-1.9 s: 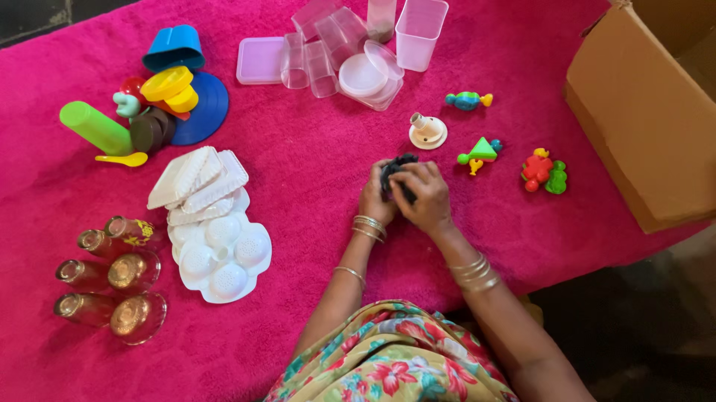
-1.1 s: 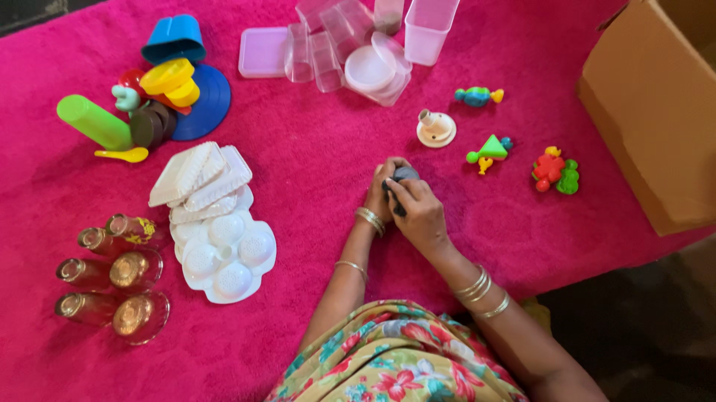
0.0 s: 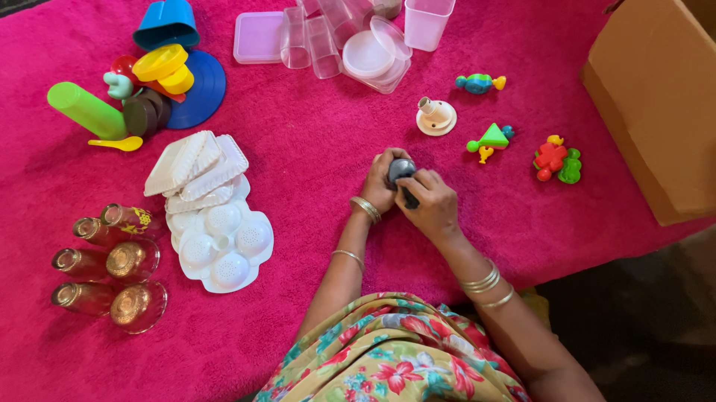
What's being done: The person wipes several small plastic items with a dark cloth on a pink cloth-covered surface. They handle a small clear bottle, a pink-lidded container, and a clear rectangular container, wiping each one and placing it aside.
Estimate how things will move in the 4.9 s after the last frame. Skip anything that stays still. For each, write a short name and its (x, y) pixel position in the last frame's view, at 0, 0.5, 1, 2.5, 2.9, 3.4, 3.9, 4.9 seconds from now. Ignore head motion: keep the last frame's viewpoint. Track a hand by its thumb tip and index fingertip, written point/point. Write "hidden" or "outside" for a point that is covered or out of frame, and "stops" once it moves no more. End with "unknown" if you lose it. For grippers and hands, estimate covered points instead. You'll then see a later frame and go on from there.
small clear plastic jar: hidden (393, 179) (396, 182) (408, 178) (410, 180) (417, 182) (403, 200) (400, 169)
round gray lid: (402, 170) (403, 172) (408, 170) (420, 180) (420, 177) (432, 179) (411, 199) (416, 173)
dark cloth: (409, 195) (420, 188) (423, 194) (428, 207) (423, 210) (431, 206) (426, 196) (423, 201)
left hand: (410, 180)/(405, 159) (408, 183)/(408, 156) (407, 183)/(409, 158) (392, 158)/(398, 162) (401, 168)/(401, 166) (395, 167)/(407, 172) (407, 174)/(411, 199) (393, 154)/(397, 153)
right hand: (402, 188)/(403, 180) (413, 172)/(416, 165) (411, 178)/(417, 173) (427, 165)/(421, 163) (429, 162)/(421, 164) (437, 166)/(436, 163) (414, 190)/(424, 178) (410, 203)/(417, 157)

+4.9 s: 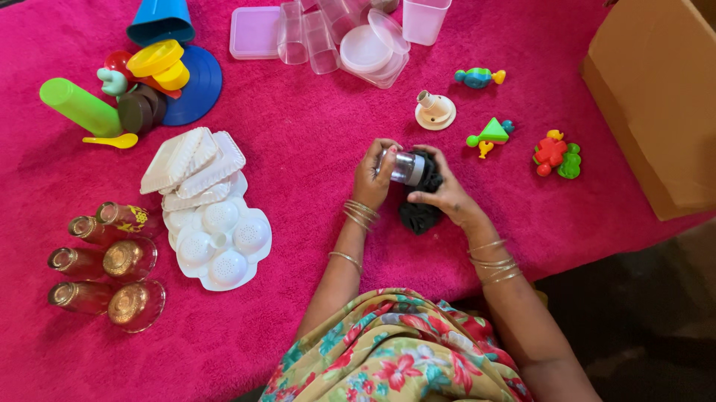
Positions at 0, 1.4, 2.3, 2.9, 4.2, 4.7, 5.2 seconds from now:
small clear plastic jar: (399, 166) (360, 153) (393, 176) (398, 180) (400, 185) (398, 158) (408, 158)
round gray lid: (416, 170) (419, 138) (414, 97) stops
dark cloth: (423, 199) (422, 191) (406, 200) (410, 200) (408, 218) (422, 194) (414, 200)
left hand: (392, 150)/(396, 150) (335, 145)/(351, 144) (382, 154)/(392, 162) (387, 149)/(400, 162) (400, 168)/(398, 166) (401, 158)/(392, 138) (415, 168)/(407, 142)
right hand: (410, 200)/(417, 153) (429, 161)/(441, 150) (383, 209)/(398, 185) (393, 197)/(403, 187) (398, 208)/(403, 187) (421, 174)/(416, 162) (418, 173)/(417, 164)

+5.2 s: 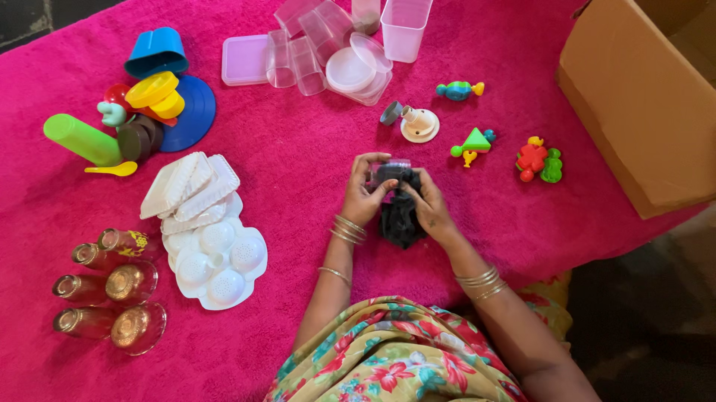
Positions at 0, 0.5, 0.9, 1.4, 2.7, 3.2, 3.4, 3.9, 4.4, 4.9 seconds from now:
small clear plastic jar: (390, 172) (399, 164) (404, 173) (409, 172) (410, 172) (411, 172) (398, 182) (400, 182) (409, 178) (411, 177)
dark cloth: (401, 212) (410, 211) (420, 211) (426, 210) (426, 211) (433, 214) (402, 230) (400, 223) stops
left hand: (398, 181)/(388, 157) (385, 170)/(381, 154) (403, 192)/(403, 163) (404, 191)/(414, 176) (415, 186)/(397, 151) (410, 193)/(403, 153) (391, 170)/(394, 151) (382, 163)/(393, 159) (391, 168)/(400, 157) (403, 185)/(399, 152)
right hand: (403, 186)/(401, 177) (412, 178)/(410, 173) (429, 171)/(424, 164) (436, 165)/(434, 161) (436, 171)/(433, 166) (438, 172)/(422, 167) (390, 211)/(390, 186) (399, 203)/(401, 178) (401, 198)/(403, 173) (403, 194)/(401, 176)

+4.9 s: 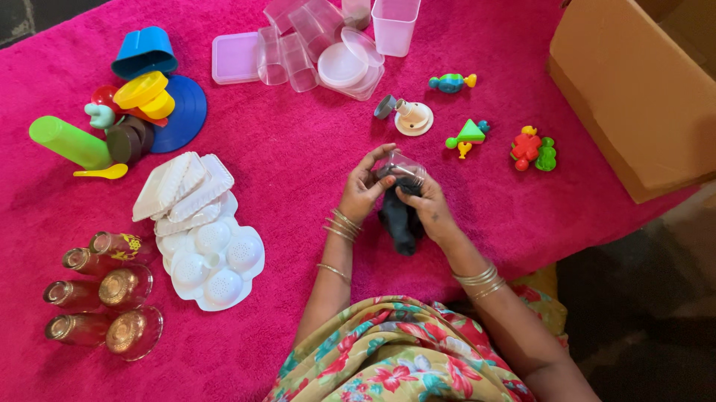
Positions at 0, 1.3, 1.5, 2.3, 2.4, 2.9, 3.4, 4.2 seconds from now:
small clear plastic jar: (404, 172) (387, 178) (330, 155) (317, 158) stops
round gray lid: (385, 107) (385, 107) (385, 107) (385, 112) (375, 114) (373, 168) (377, 168) (381, 175)
dark cloth: (399, 217) (394, 229) (400, 216) (402, 204) (405, 204) (387, 202) (388, 210) (386, 217)
left hand: (396, 180)/(392, 147) (375, 158)/(369, 170) (336, 152)/(317, 145) (386, 123)/(377, 109) (381, 125)/(373, 124) (367, 173)/(370, 173) stops
right hand: (396, 189)/(394, 171) (389, 204)/(388, 176) (391, 190)/(390, 175) (419, 173)/(425, 163) (421, 170)/(428, 163) (384, 189)/(390, 160) (386, 194)/(393, 165) (385, 199)/(393, 171)

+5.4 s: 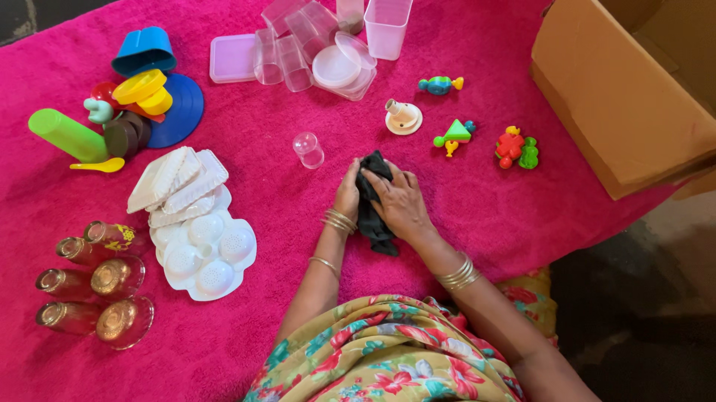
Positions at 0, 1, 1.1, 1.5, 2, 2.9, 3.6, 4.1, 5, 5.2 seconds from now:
round gray lid: hidden hidden hidden hidden hidden hidden (383, 174) (387, 167) (294, 158) (307, 161)
dark cloth: (375, 203) (380, 201) (380, 201) (383, 202) (374, 200) (374, 204) (384, 197) (387, 210) (380, 218) (376, 213)
left hand: (353, 162)/(372, 159) (361, 162)/(376, 159) (365, 162)/(379, 161) (371, 163)/(386, 164) (356, 166)/(370, 163) (357, 166)/(369, 166) (378, 167)/(377, 172) (380, 163)/(387, 163) (308, 147)/(290, 136) (318, 151)/(304, 133)
right hand: (373, 199)/(366, 169) (389, 172)/(388, 162) (395, 170)/(391, 161) (394, 170)/(392, 169) (367, 201)/(364, 177) (372, 195)/(374, 176) (389, 175)/(390, 160) (394, 176)/(398, 174) (376, 189)/(388, 189) (373, 193)/(376, 174)

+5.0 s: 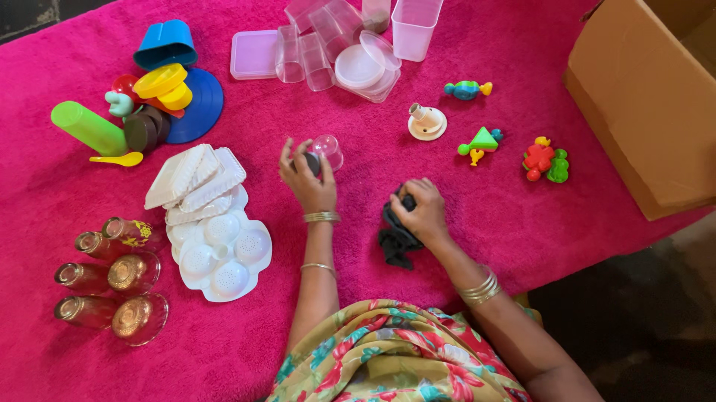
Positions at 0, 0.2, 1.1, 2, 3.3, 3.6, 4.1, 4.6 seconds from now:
small clear plastic jar: (328, 153) (335, 150) (353, 163) (378, 189) (377, 184) (379, 179) (389, 174) (259, 97)
round gray lid: (312, 164) (324, 167) (331, 167) (369, 174) (365, 175) (363, 174) (371, 170) (244, 95)
dark cloth: (398, 231) (395, 228) (385, 231) (385, 231) (396, 245) (392, 243) (394, 244) (376, 234)
left hand: (326, 153)/(308, 141) (336, 156)/(322, 137) (319, 154)/(325, 143) (369, 166)/(382, 155) (358, 157)/(368, 147) (355, 155)/(366, 147) (383, 166)/(375, 148) (269, 100)/(236, 77)
right hand: (393, 197)/(405, 198) (390, 203)/(395, 183) (357, 182)/(366, 155) (395, 184)/(390, 180) (388, 185)/(403, 161) (375, 193)/(397, 160) (401, 175)/(397, 170) (336, 205)/(348, 199)

